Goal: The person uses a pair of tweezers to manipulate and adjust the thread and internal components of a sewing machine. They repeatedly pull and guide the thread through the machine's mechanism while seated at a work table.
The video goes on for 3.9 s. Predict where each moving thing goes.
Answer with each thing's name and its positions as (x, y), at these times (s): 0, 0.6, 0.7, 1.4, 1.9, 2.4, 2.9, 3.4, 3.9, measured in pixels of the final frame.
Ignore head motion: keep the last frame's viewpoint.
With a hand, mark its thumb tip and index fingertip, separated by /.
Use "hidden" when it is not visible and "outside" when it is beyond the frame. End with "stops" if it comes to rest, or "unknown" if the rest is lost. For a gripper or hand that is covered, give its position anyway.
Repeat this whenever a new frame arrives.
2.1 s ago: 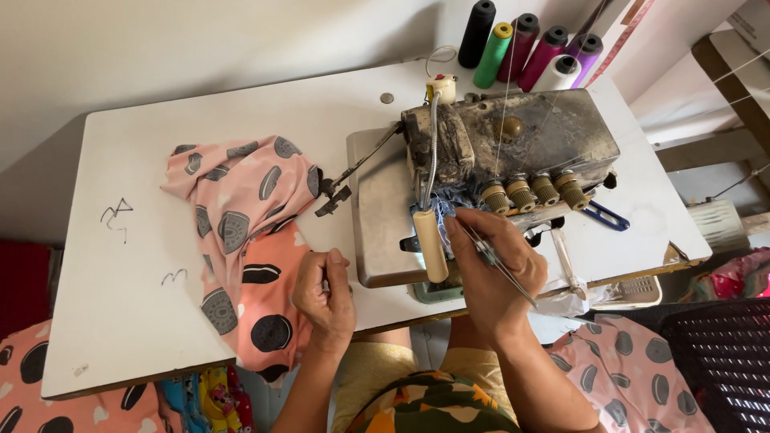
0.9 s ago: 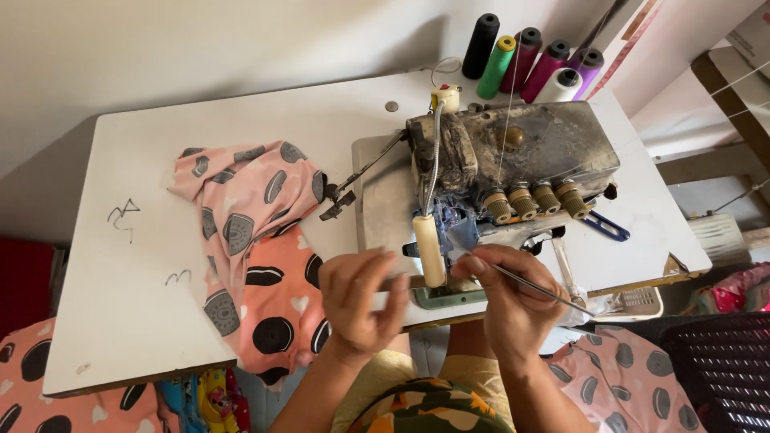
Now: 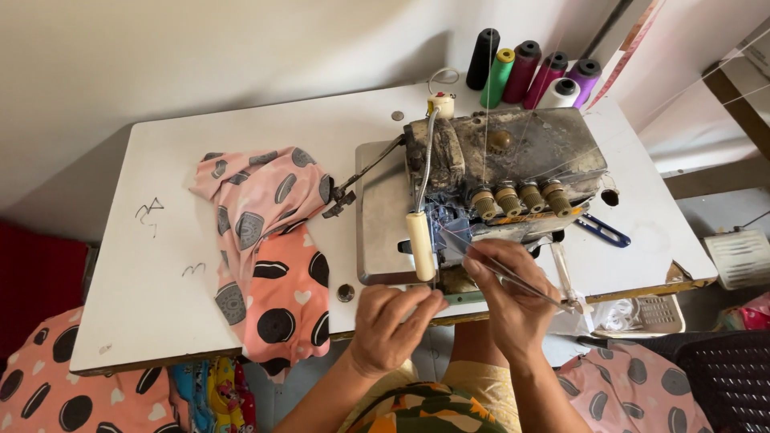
metal tweezers: (517, 280) (495, 248) (493, 249) (506, 233) (533, 259) (525, 298) (526, 283) (545, 264) (540, 278)
thin white thread: (455, 238) (443, 228) (443, 231) (455, 247) (437, 248) (441, 254) (442, 259) (450, 252) (446, 244)
left hand: (449, 305)/(435, 293) (439, 319)/(423, 306) (438, 318)/(425, 308) (457, 263)/(453, 250) (426, 250)/(426, 246) (430, 246)/(429, 253) (426, 257)/(422, 267) (439, 261)/(437, 262) (434, 242)/(435, 246)
right hand: (468, 266)/(473, 250) (455, 242)/(449, 240) (453, 252)/(449, 248) (466, 247)/(463, 244) (490, 258)/(485, 245) (475, 284)/(473, 266) (474, 288)/(478, 272) (493, 259)/(498, 257) (488, 271)/(494, 262)

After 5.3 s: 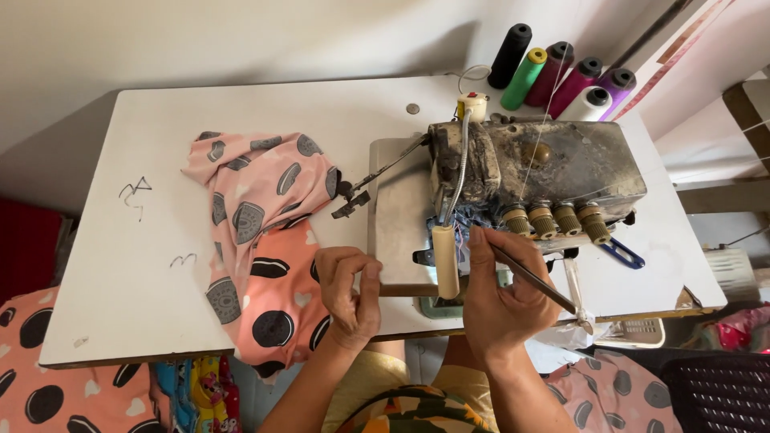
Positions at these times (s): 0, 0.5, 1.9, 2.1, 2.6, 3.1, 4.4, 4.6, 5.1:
metal tweezers: (525, 273) (518, 265) (511, 260) (508, 260) (509, 273) (513, 273) (509, 266) stops
left hand: (369, 267)/(376, 268) (351, 264)/(365, 266) stops
right hand: (475, 235)/(486, 232) (473, 226)/(482, 229) (468, 225)/(479, 226) (467, 216)/(473, 227) (462, 236)/(476, 229) (466, 236)/(477, 233) (463, 230)/(477, 228) stops

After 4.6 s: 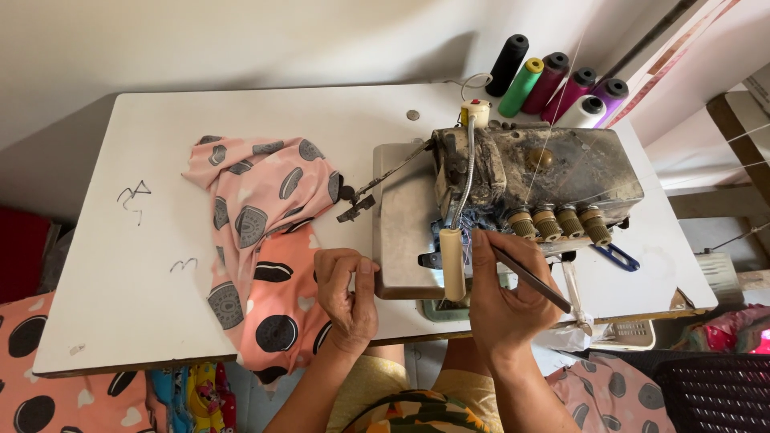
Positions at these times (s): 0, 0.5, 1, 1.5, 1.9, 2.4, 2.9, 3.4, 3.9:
metal tweezers: (521, 271) (518, 269) (516, 265) (516, 267) (513, 266) (535, 297) (548, 320) (537, 321) (526, 294)
thin white thread: (466, 236) (464, 236) (463, 231) (463, 231) (462, 232) (489, 245) (486, 254) (481, 267) (475, 248)
left hand: (361, 263)/(376, 271) (362, 262)/(373, 271) (360, 259)/(374, 275) (359, 260)/(373, 276) (361, 259)/(373, 277) (365, 259)/(380, 277) (366, 274)/(375, 281) (462, 305)/(430, 259) (459, 299)/(425, 252)
right hand: (475, 238)/(486, 235) (474, 235)/(485, 232) (473, 225)/(482, 232) (474, 228)/(483, 235) (470, 228)/(483, 232) (490, 247)/(503, 249) (500, 274)/(519, 267) (496, 284)/(510, 282) (482, 261)/(495, 257)

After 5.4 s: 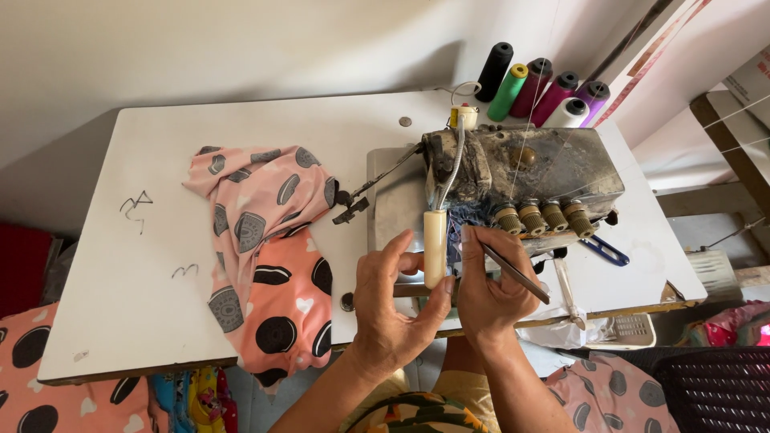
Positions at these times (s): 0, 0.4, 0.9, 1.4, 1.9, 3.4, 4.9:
metal tweezers: (508, 267) (503, 272) (504, 267) (502, 275) (507, 276) (529, 303) hidden
thin white thread: (460, 230) (457, 232) (458, 230) (456, 234) (459, 236) (445, 267) hidden
left hand: (449, 283)/(407, 236) (447, 282)/(406, 235) (448, 282)/(406, 235) (446, 284)/(406, 236) (452, 284)/(409, 237) (438, 294)/(403, 244) (441, 283)/(428, 246)
right hand: (469, 232)/(472, 233) (467, 237)/(472, 235) (466, 234)/(474, 232) (463, 238)/(473, 234) (468, 238)/(479, 234) (478, 292)/(480, 289) (755, 432)/(675, 346)

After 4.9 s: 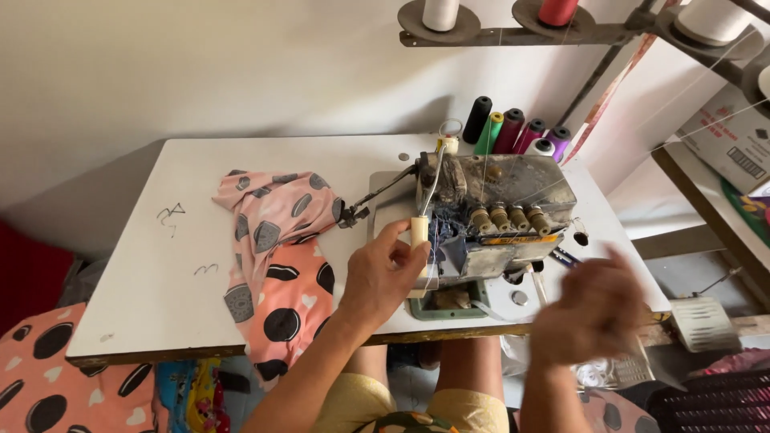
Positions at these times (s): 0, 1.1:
left hand: (425, 248)/(417, 226) (441, 153)/(440, 155)
right hand: (636, 319)/(591, 276) (430, 249)/(430, 225)

